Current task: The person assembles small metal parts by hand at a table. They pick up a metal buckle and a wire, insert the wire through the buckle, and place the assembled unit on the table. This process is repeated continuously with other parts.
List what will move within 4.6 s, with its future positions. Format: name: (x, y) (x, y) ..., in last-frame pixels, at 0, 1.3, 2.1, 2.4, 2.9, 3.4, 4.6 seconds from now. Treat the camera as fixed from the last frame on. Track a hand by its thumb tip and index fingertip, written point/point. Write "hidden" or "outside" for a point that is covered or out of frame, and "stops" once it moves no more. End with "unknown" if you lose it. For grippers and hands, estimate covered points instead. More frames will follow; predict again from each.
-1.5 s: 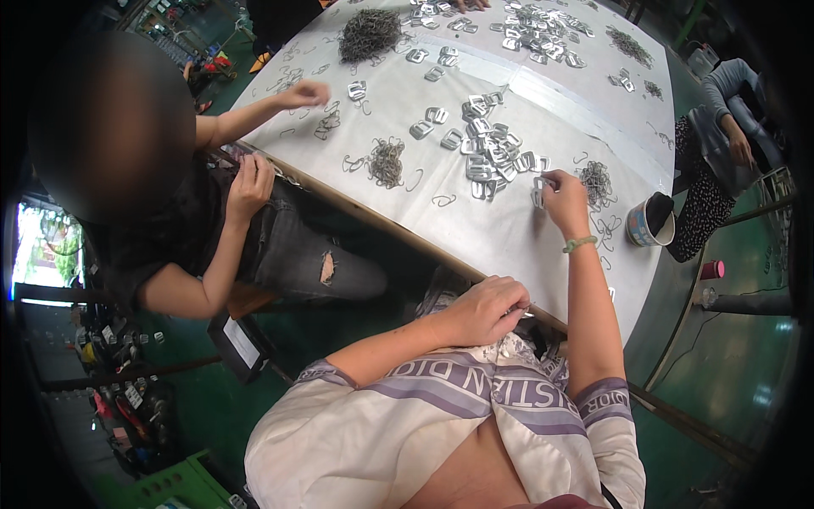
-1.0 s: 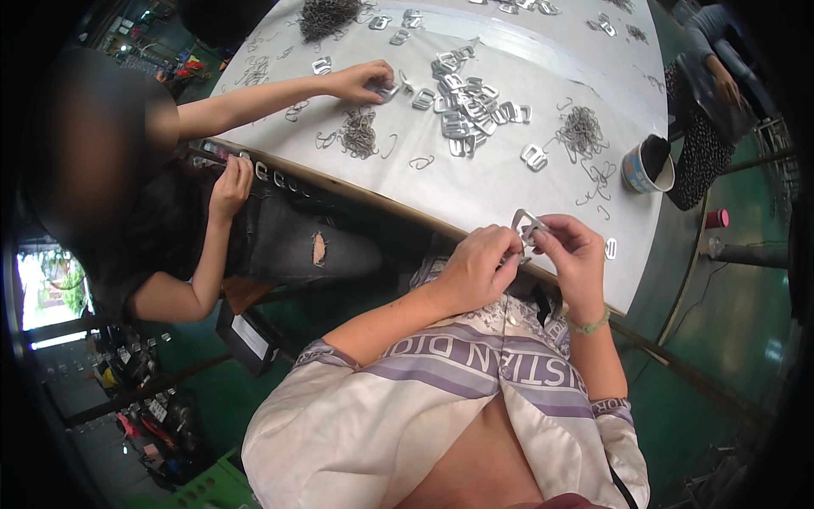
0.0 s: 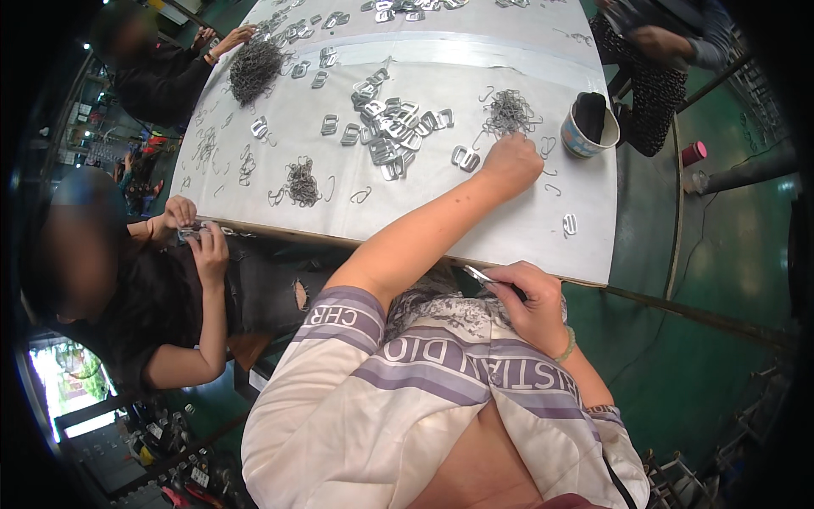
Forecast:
chain of metal buckles and hooks: (478, 276) (469, 269) (468, 269) (464, 262) (456, 269) (467, 277) (474, 265)
silver metal buckle: (478, 275) (474, 265) (468, 269) (464, 262) hidden hidden hidden
silver metal buckle: (466, 159) (466, 159) (449, 181) (454, 231) (462, 265) (470, 275) (470, 260)
left hand: (521, 168)/(523, 166) (470, 272)/(474, 269) (457, 265)/(458, 257) (455, 256)/(454, 248) (401, 160)/(390, 141) (474, 144)/(474, 143) (467, 248)/(468, 245)
right hand: (495, 286)/(489, 274) (487, 270)/(487, 243) (453, 192)/(461, 185) (475, 237)/(472, 228) (483, 275)/(480, 266) (488, 284)/(485, 274) (484, 263)/(483, 257)

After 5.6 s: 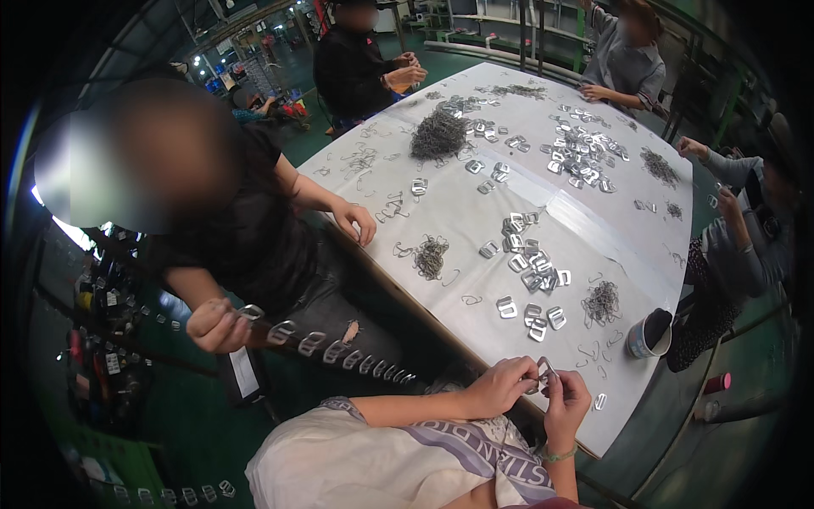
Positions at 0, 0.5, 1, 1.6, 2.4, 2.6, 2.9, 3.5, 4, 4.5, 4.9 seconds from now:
chain of metal buckles and hooks: (534, 386) (531, 396) (522, 401) (533, 397) (530, 393) (534, 398) (531, 404) (535, 397) (525, 397) (518, 401) (521, 395)
silver metal buckle: (544, 373) (541, 389) (528, 399) (547, 392) (536, 392) (537, 397) (532, 403) hidden hidden hidden hidden
silver metal buckle: (556, 318) (556, 318) (556, 318) (556, 318) (556, 318) (556, 318) (556, 312) (553, 376) (539, 394) (532, 401) (536, 391)
bent wire hook: hidden hidden (593, 348) (558, 370) (539, 380) hidden hidden hidden hidden hidden hidden
left hand: (531, 385)/(531, 379) (520, 396)/(524, 390) (574, 355)/(576, 353) (548, 379)/(551, 375) (527, 383)/(535, 379) (525, 393)/(535, 390) (522, 399)/(532, 396) (531, 394)/(535, 388) (558, 355)/(561, 353) (585, 349)/(586, 347) (534, 376)/(533, 370)
right hand: (551, 376)/(549, 377) (546, 397)/(547, 394) (530, 409)/(534, 405) (551, 396)/(548, 396) (548, 386)/(546, 384) (558, 344)/(564, 331) (553, 317)/(558, 305) (556, 383)/(556, 379) (537, 405)/(541, 403) (531, 411)/(533, 406) (536, 400)/(533, 395)

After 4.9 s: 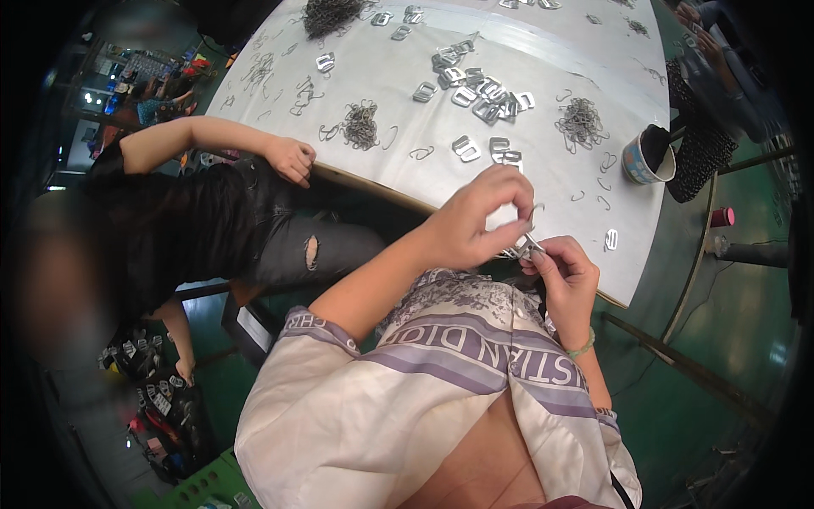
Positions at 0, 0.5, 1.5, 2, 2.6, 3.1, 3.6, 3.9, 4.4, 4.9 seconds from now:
chain of metal buckles and hooks: (516, 252) (523, 236) (346, 179) (198, 360) outside outside outside outside stops
silver metal buckle: (532, 244) (516, 242) (200, 248) (74, 399) hidden hidden hidden hidden hidden hidden
bent wire hook: (537, 210) (522, 229) hidden hidden hidden hidden hidden hidden hidden hidden
left hand: (522, 227)/(519, 219) (509, 243)/(511, 235) (183, 243)/(165, 236) unknown
right hand: (536, 254)/(531, 249) (529, 249)/(530, 250) (493, 227)/(485, 164) (493, 207)/(482, 153) (488, 204)/(482, 151) (482, 207)/(484, 149) (492, 188)/(483, 147) (490, 186)/(483, 148) unknown

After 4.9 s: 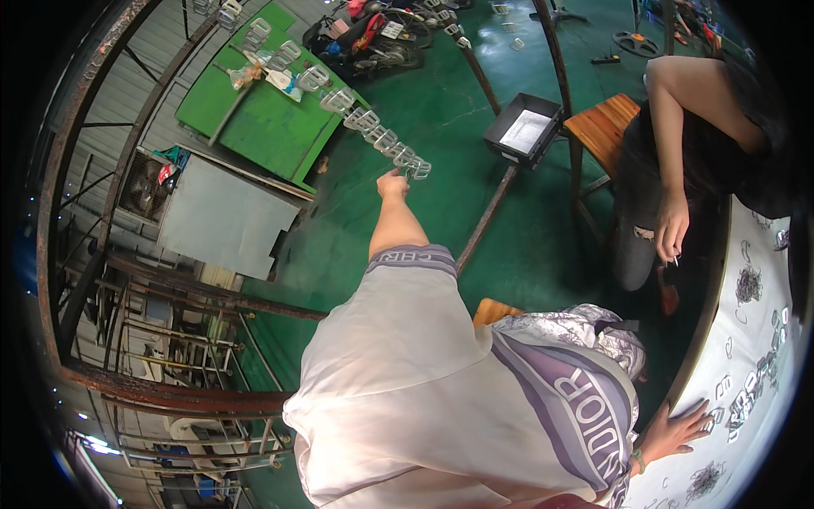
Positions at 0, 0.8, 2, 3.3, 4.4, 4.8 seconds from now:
silver metal buckle: hidden hidden hidden (672, 431) (643, 425) (647, 420)
silver metal buckle: hidden (419, 179) (499, 242) (665, 421) hidden hidden
tangle of wire hooks: (703, 480) (703, 480) (703, 480) (703, 480) (683, 473) (702, 476)
left hand: (401, 181)/(396, 171) (411, 179)/(407, 181) (502, 229)/(501, 228) (664, 417)/(671, 416) (693, 464)/(692, 474) (714, 478)/(714, 485)

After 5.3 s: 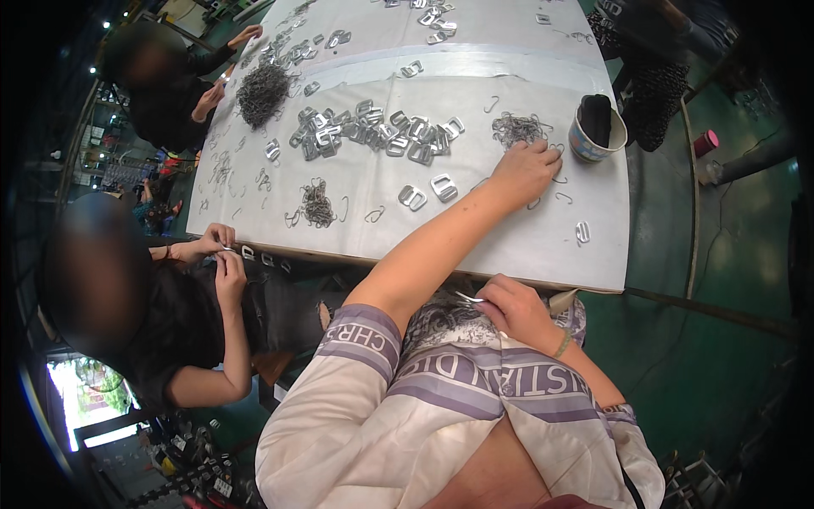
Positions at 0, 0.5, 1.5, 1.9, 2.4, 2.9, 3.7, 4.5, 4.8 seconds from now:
silver metal buckle: (469, 299) (475, 293) (483, 278) (480, 283) (474, 295) (465, 285) hidden hidden hidden
silver metal buckle: (444, 188) (444, 188) (444, 188) (444, 188) (444, 188) (454, 217) (484, 284) (480, 279) (470, 280)
bent wire hook: hidden (486, 213) (475, 256) (474, 276) hidden hidden hidden hidden hidden
bent wire hook: hidden hidden hidden hidden hidden hidden hidden (465, 232) (465, 267)
left hand: (540, 175)/(553, 163) (477, 209)/(482, 204) (466, 266)/(462, 262) (468, 288)/(465, 284) (468, 291)/(468, 285) (458, 282)/(458, 275) (459, 218)/(459, 214) (458, 229)/(456, 227) (459, 278)/(455, 275)
right hand: (479, 309)/(484, 299) (485, 303)/(488, 295) (488, 287)/(485, 279) (486, 289)/(482, 281) (479, 220)/(477, 204) (471, 223)/(470, 222) (502, 293)/(498, 286) (496, 290)/(495, 283) (487, 287)/(485, 280)

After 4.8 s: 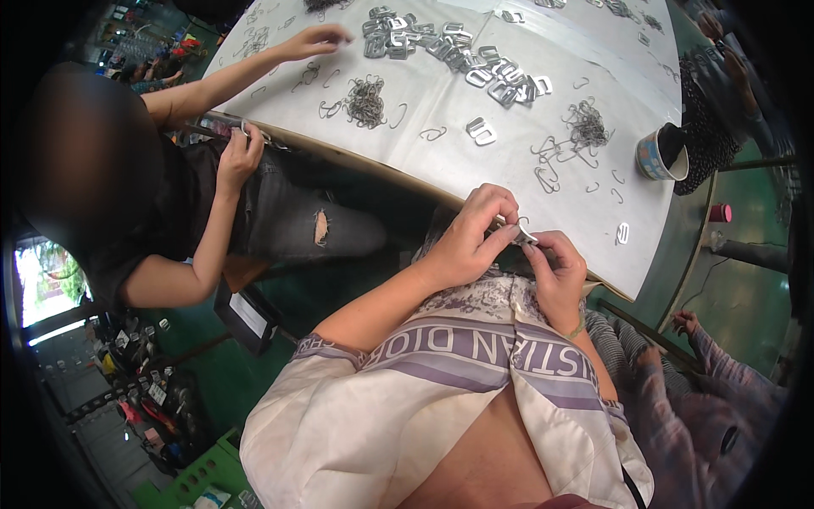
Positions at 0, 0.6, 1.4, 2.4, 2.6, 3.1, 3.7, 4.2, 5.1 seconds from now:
silver metal buckle: (525, 237) (515, 251) hidden hidden hidden hidden hidden hidden hidden
silver metal buckle: (481, 131) (481, 131) (519, 232) (511, 260) (502, 259) (505, 254) (526, 253) (526, 263) hidden
bent wire hook: hidden hidden hidden hidden hidden (512, 172) (520, 235) hidden hidden
left hand: (513, 231)/(510, 226) (514, 245)/(517, 238) (500, 247)/(501, 239) (523, 181)/(533, 177) (522, 169)/(528, 167) (507, 181)/(508, 178) (512, 245)/(516, 241) (514, 256)/(519, 251) (507, 244)/(504, 239)
right hand: (528, 250)/(528, 242) (495, 160)/(505, 139) (523, 248)/(529, 234) (511, 273)/(517, 264) (503, 272)/(509, 263) (505, 263)/(511, 256) (521, 260)/(526, 254) (539, 112)/(535, 92) (529, 234)/(526, 229)

